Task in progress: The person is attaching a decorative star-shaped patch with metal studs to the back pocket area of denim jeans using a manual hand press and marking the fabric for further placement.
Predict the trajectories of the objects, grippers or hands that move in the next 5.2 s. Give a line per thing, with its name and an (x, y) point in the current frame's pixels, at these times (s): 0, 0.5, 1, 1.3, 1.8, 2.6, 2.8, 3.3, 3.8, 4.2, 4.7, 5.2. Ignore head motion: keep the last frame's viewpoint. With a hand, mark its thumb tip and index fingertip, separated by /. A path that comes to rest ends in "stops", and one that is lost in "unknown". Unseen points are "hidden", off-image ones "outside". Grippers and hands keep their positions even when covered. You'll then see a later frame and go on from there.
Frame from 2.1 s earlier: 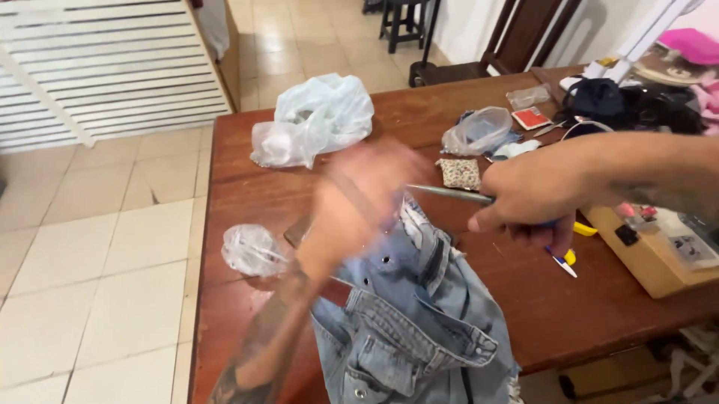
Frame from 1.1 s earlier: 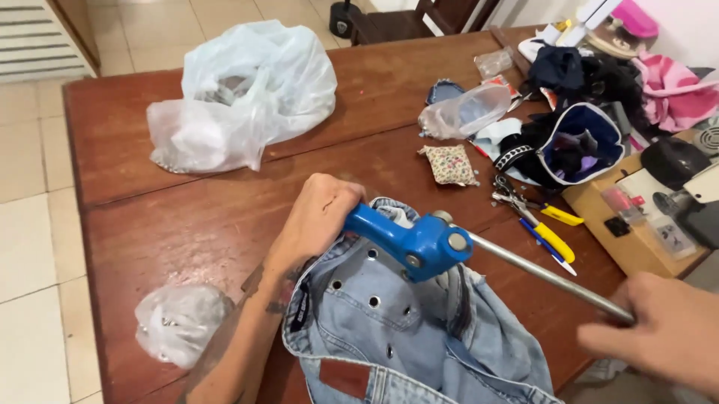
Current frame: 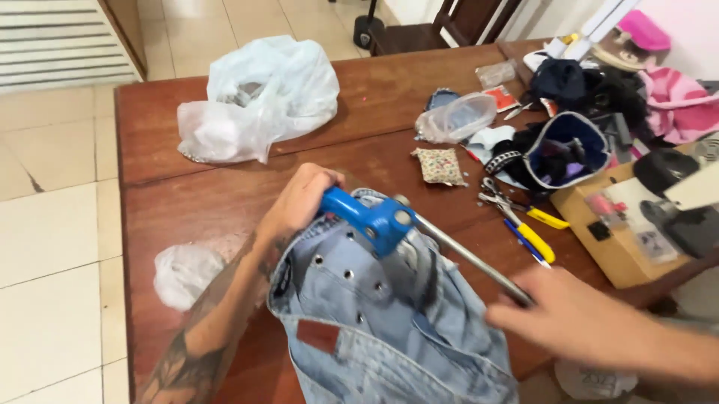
light blue jeans with star patch: (388, 320) (388, 320) (358, 312) (358, 303) (372, 339) (425, 311) (423, 323) (477, 308) (417, 308) (431, 298) (450, 295) (484, 302)
blue hand press on wooden base: (371, 219) (392, 247) (430, 270) (430, 270) (430, 270) (430, 270) (430, 270) (430, 270) (430, 270) (430, 270) (388, 242) (331, 201)
left hand: (336, 177)/(330, 203) (320, 193)/(326, 196) (311, 274)/(281, 279) (289, 242)/(303, 252) (326, 362)/(332, 328) (420, 341)/(413, 307) (390, 316)/(407, 295) (368, 280)/(380, 260) (390, 287)/(354, 274) (434, 292)/(435, 297) (417, 348)/(404, 308) (328, 316)/(334, 271)
right hand: (491, 314)/(535, 323) (362, 33)/(413, 29) (443, 309)/(461, 280) (410, 394)/(419, 373) unknown

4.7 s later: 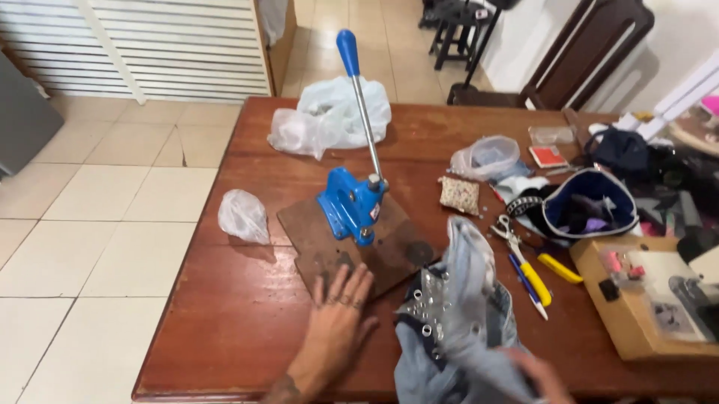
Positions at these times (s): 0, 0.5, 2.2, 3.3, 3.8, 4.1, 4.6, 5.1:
light blue jeans with star patch: (461, 325) (488, 330) hidden hidden hidden hidden (353, 286) (345, 270)
blue hand press on wooden base: (353, 205) (331, 181) hidden hidden hidden hidden (335, 138) (335, 138)
left hand: (374, 313)/(369, 275) (315, 274)/(329, 241) unknown
right hand: (507, 381)/(503, 348) (577, 299)/(581, 296) unknown

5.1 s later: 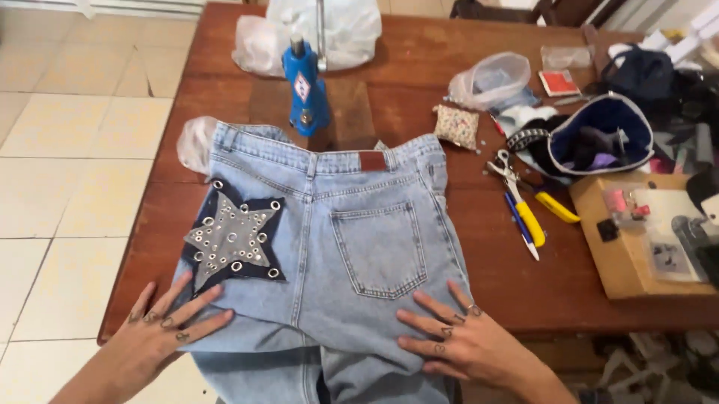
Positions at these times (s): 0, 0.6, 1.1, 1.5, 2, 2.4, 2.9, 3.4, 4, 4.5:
light blue jeans with star patch: (320, 258) (310, 265) (319, 291) (314, 299) (313, 305) (304, 292) (307, 268) (302, 291) (315, 311) (316, 261)
left hand: (174, 342)/(232, 316) (209, 343)/(214, 295) (261, 295)/(259, 250) (312, 246)/(329, 219) (343, 281)/(354, 252) (307, 237)/(307, 242) (320, 212)/(313, 218) (297, 357)/(320, 329) (215, 225)/(190, 222) (139, 131)/(115, 145)
right hand: (422, 366)/(397, 339) (421, 288)/(419, 267) (381, 287)/(377, 251) (380, 284)/(380, 259) (372, 262)/(373, 257) (346, 251)/(347, 242) (354, 222)/(358, 211) (405, 326)/(392, 280) (402, 234)/(412, 224) (506, 145)/(498, 130)

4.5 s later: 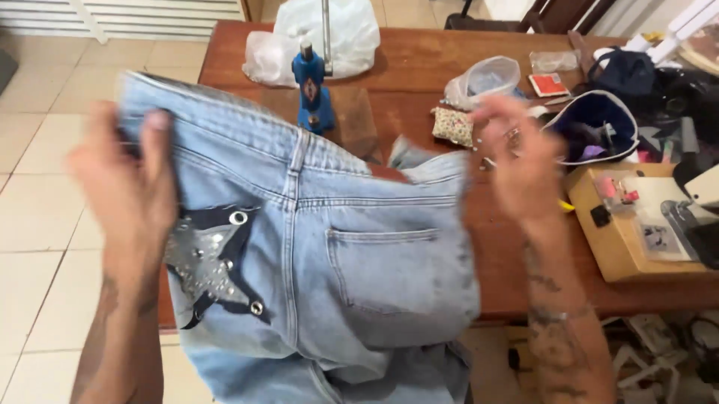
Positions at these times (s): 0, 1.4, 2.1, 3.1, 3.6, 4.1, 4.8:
light blue jeans with star patch: (320, 247) (319, 257) (332, 233) stops
blue ballpoint pen: (517, 214) (517, 214) (517, 214) (517, 214) (517, 214) (523, 214) (452, 334)
white pen cap: (529, 237) (529, 237) (529, 237) (529, 237) (529, 237) (539, 248) (490, 290)
left hand: (165, 116)/(144, 128) (365, 285)/(368, 246) (388, 273)/(399, 250) (373, 296)/(392, 279) (376, 296)/(392, 278) (383, 291)/(396, 277) (426, 351)/(415, 342)
right hand: (486, 119)/(479, 108) (409, 261)/(405, 230) (415, 294)/(413, 278) (582, 199)/(585, 197) (525, 196)/(525, 198) (527, 226)/(544, 240) (424, 330)/(420, 332)

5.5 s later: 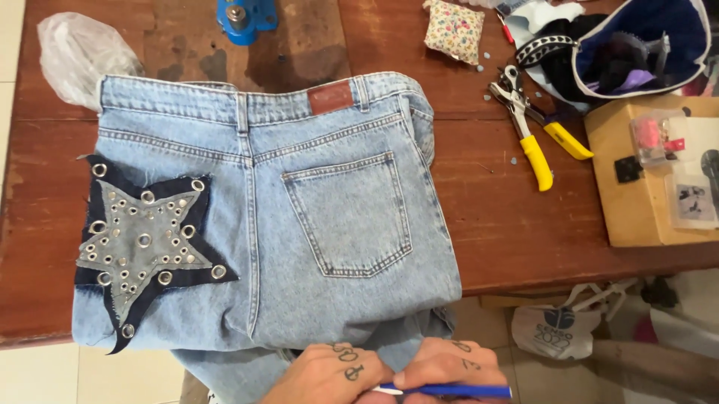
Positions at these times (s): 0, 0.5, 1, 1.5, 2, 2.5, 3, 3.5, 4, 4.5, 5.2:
light blue jeans with star patch: (264, 219) (264, 219) (264, 222) (279, 209) (270, 219) stops
blue ballpoint pen: (449, 391) (425, 260) (471, 240) (491, 227) (427, 261) (490, 273) (642, 328) (455, 206) (449, 209) (447, 210) (504, 216)
white pen cap: (388, 391) (459, 230) (514, 221) (535, 206) (461, 229) (478, 214) (373, 359) (370, 217) (365, 191) (374, 232) (367, 219)
left hand: (389, 394)/(384, 389) (338, 265)/(348, 212) (338, 155)/(313, 55) (316, 96)/(289, 85) (385, 235)/(396, 211) (382, 267)/(392, 219) (375, 372)/(348, 364) (367, 224)/(386, 201) (360, 197)/(365, 178) (377, 240)/(394, 221) (364, 232)/(382, 217)
right hand: (405, 382)/(398, 382) (399, 262)/(392, 244) (428, 239)/(442, 225) (432, 224)/(459, 210) (400, 255)/(394, 241) (450, 294)/(441, 262) (677, 325)/(628, 314) (422, 202)/(422, 202) (423, 200)/(421, 202) (427, 190)/(413, 172) (505, 206)/(480, 163)

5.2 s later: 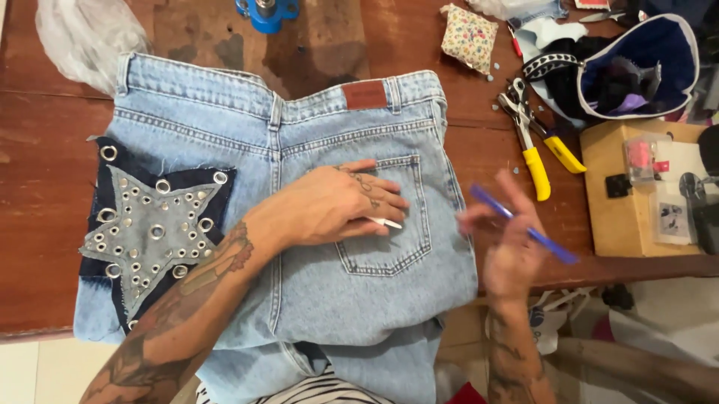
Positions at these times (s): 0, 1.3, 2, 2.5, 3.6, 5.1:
blue ballpoint pen: (524, 226) (458, 220) (456, 219) (475, 232) (465, 233) (453, 257)
right hand: (530, 218)/(499, 174) (426, 211)/(423, 211) (424, 212)/(420, 212) (438, 223)/(434, 225) (430, 227)/(426, 227) (422, 252)/(416, 251)

